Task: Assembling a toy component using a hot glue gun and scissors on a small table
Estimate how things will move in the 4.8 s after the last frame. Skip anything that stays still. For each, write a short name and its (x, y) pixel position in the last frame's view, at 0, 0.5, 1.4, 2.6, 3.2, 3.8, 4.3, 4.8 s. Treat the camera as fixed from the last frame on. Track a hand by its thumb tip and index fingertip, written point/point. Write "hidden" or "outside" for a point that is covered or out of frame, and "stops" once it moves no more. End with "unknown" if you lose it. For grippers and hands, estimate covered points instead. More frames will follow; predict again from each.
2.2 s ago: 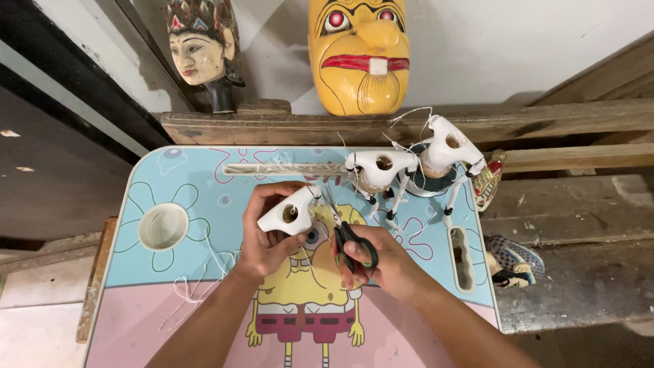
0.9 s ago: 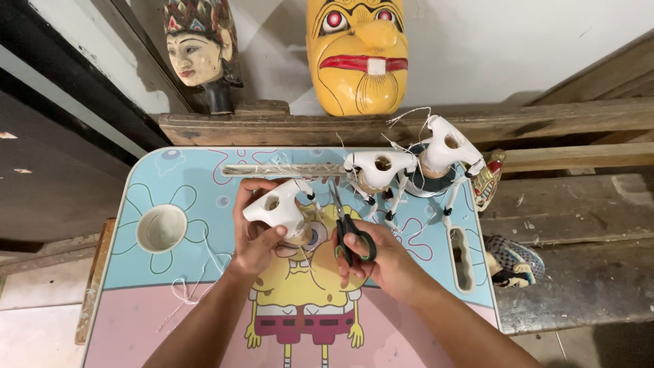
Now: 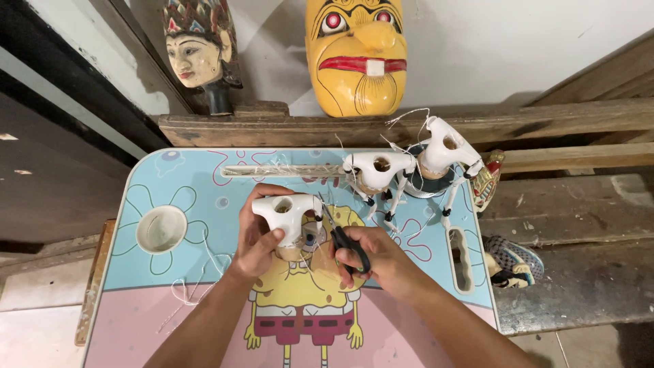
black and green scissors: (344, 242) (338, 233) (362, 263) (356, 251) (364, 244) stops
left hand: (279, 233)/(288, 194) (270, 228)/(284, 188) (267, 223)/(275, 188) (273, 223)/(278, 188) stops
right hand: (336, 254)/(335, 260) (346, 258)/(348, 234) (384, 275)/(387, 270) (344, 255)/(355, 249) (342, 256)/(348, 228) (360, 240)/(373, 207) (357, 235)/(375, 206) (360, 236)/(387, 211)

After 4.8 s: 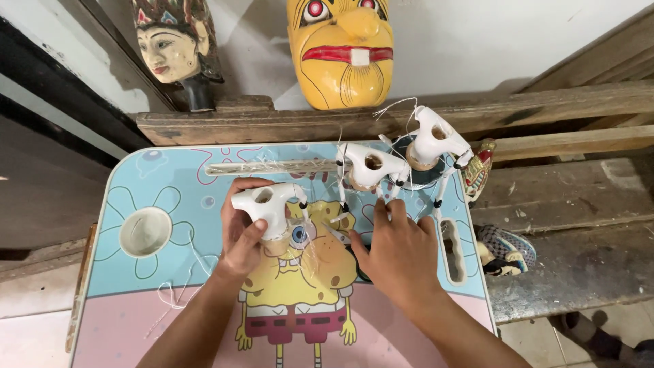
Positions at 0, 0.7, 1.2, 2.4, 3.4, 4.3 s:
white puppet torso with two arms: (370, 167) (369, 170) (368, 171) (368, 174) (365, 181) (366, 183)
jointed white puppet arm: (384, 202) (377, 220) (376, 214) (378, 223) (377, 221) (381, 226)
right hand: (353, 232)/(379, 206) (363, 225)/(380, 202) (374, 232)/(382, 218) (377, 242)/(373, 209) (387, 245)/(378, 213) (386, 247)/(383, 219)

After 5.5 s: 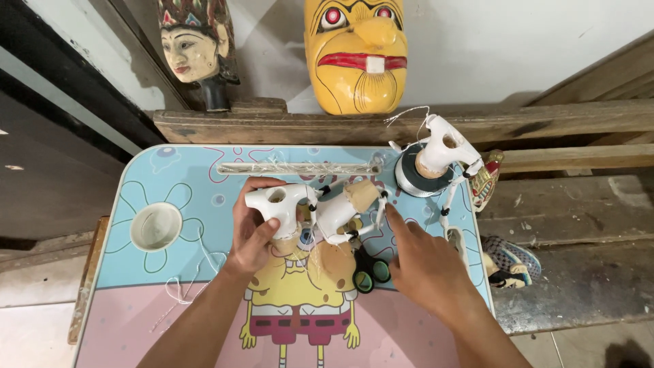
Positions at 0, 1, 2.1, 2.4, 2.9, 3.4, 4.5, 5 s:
white puppet torso with one arm: (279, 209) (279, 209) (280, 209) (280, 209) (280, 208) (283, 208) (284, 210) (302, 224)
jointed white puppet arm: hidden (398, 221) (398, 216) (404, 218) (407, 207) (407, 207) (381, 190) (365, 194)
left hand: (277, 221)/(282, 188) (276, 221)/(282, 184) (277, 221)/(283, 184) (276, 221)/(283, 184) (278, 221)/(285, 184) (285, 225)/(286, 186) (269, 214)/(281, 185) (315, 228)/(312, 195)
right hand: (397, 259)/(389, 207) (405, 238)/(404, 210) (413, 216)/(407, 207) (412, 235)/(417, 222) (416, 215)/(410, 199) (399, 207)/(398, 200) (400, 204)/(388, 202) (368, 207)/(373, 201)

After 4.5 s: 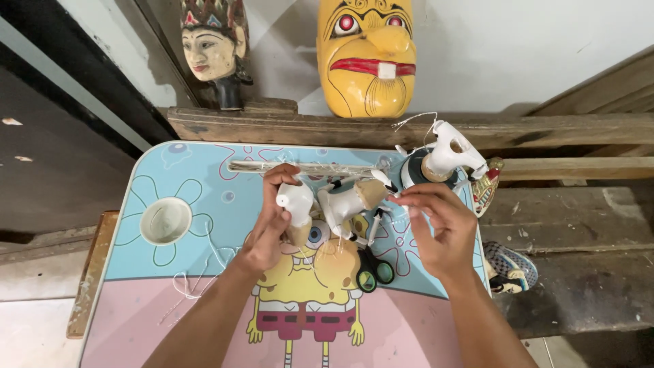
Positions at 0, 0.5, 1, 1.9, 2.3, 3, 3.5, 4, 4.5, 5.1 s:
white puppet torso with one arm: (296, 208) (313, 222) (319, 235) (320, 233) (318, 234) (317, 234) (317, 236) (319, 240) stops
jointed white puppet arm: (391, 190) (375, 194) (363, 211) (355, 241) (354, 243) (359, 245) (359, 246) (353, 242) (348, 242) (347, 243)
left hand: (283, 211)/(293, 184) (326, 225)/(323, 193) (332, 234)/(323, 209) (328, 228)/(327, 205) (328, 227)/(328, 209) (324, 228)/(328, 212) (328, 230)/(329, 211) (333, 232)/(334, 216) stops
right hand: (409, 205)/(398, 202) (378, 207)/(383, 201) (369, 221)/(370, 215) (345, 236)/(342, 232) (342, 240)/(339, 232) (362, 228)/(366, 224) (385, 209)/(382, 207) (358, 230)/(367, 234) (352, 227)/(359, 238) (359, 227)/(360, 242)

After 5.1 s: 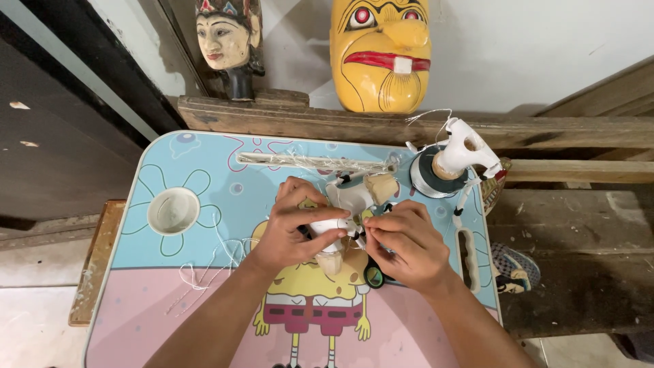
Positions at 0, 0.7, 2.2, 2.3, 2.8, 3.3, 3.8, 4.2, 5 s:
right hand: (370, 223)/(371, 238) (369, 225)/(370, 239) (361, 229)/(361, 234) (360, 229)/(362, 234) (353, 229)/(357, 234) (354, 226)/(358, 224) (353, 227)/(361, 230) (353, 218)/(362, 227) (351, 225)/(356, 236)

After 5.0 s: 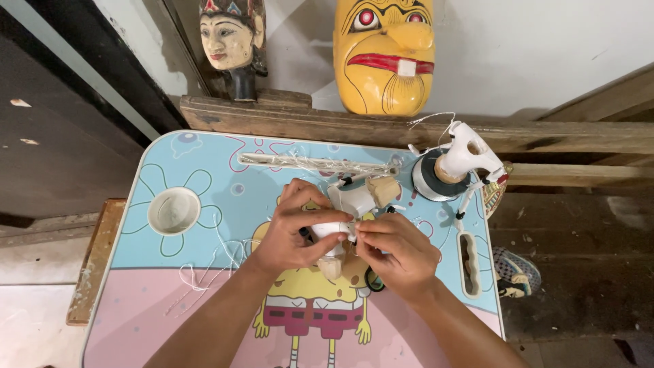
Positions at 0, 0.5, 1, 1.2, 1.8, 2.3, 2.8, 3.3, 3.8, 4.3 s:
right hand: (353, 227)/(359, 238) (354, 226)/(361, 239) (353, 241)/(361, 237) (352, 245)/(357, 239) (359, 236)/(365, 234) (355, 234)/(359, 232) (354, 235)/(360, 231) (361, 229)/(365, 225) stops

